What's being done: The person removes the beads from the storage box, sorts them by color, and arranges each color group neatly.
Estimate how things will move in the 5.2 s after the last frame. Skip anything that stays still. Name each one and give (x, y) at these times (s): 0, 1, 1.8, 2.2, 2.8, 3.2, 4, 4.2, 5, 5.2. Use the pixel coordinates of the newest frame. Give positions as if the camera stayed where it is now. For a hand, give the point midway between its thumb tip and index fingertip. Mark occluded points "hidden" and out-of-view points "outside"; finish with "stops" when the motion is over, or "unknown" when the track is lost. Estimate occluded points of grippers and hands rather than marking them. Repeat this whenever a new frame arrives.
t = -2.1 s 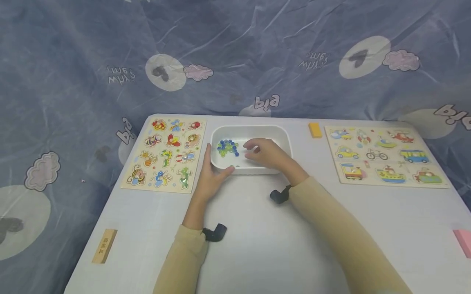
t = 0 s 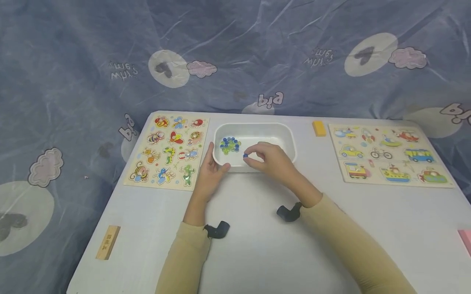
blue glass bead: (245, 155) (236, 186) (232, 186) stops
right hand: (250, 158) (241, 188) (236, 188) (236, 187) (249, 157) (246, 149) (234, 151) (230, 151) (231, 151) (236, 148)

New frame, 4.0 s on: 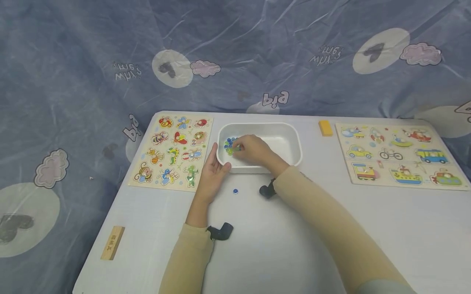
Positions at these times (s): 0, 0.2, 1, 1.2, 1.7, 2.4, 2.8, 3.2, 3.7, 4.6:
yellow-green glass bead: hidden hidden hidden (235, 147) (244, 177) (235, 207) stops
right hand: (238, 151) (234, 152) (235, 152) (240, 149) (247, 178) (239, 211) (238, 212) (238, 212) (238, 212) (257, 165)

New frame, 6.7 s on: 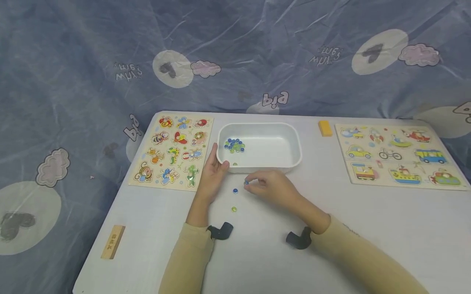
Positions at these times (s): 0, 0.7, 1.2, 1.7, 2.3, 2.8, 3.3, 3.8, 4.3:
blue glass bead: (246, 183) (242, 191) stops
right hand: (250, 184) (247, 193) (246, 193) (249, 187) (248, 153) (243, 164) (236, 164) (234, 165) (239, 154)

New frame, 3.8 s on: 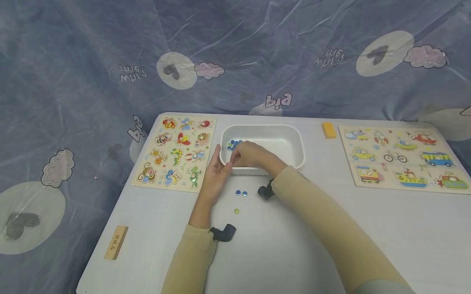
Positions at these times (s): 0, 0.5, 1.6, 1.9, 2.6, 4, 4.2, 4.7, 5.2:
yellow-green glass bead: (234, 161) (231, 159) (246, 205) (245, 210) stops
right hand: (237, 166) (242, 156) (250, 208) (249, 213) (249, 215) (257, 157) (257, 161) (260, 169) (252, 168)

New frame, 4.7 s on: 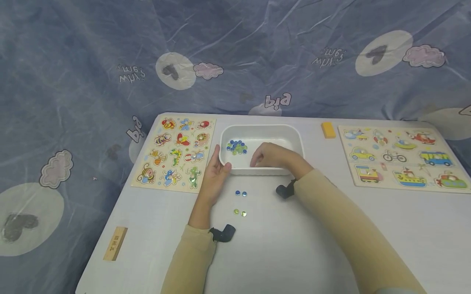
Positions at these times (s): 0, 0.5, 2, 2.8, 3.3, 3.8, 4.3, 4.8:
yellow-green glass bead: hidden hidden (252, 176) (255, 213) stops
right hand: (259, 169) (252, 168) (256, 180) (259, 216) (259, 215) (262, 210) (267, 161) (257, 164)

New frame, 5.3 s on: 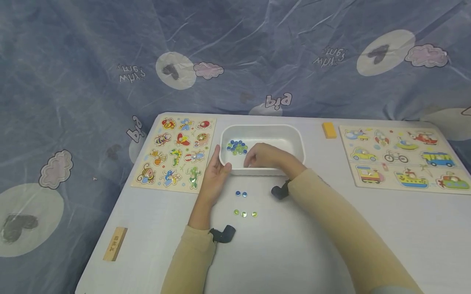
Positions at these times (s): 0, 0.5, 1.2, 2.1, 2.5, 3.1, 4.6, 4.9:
yellow-green glass bead: hidden hidden (247, 162) (265, 213) stops
right hand: (253, 169) (246, 167) (252, 164) (270, 216) (269, 219) (271, 172) (244, 166) (241, 163)

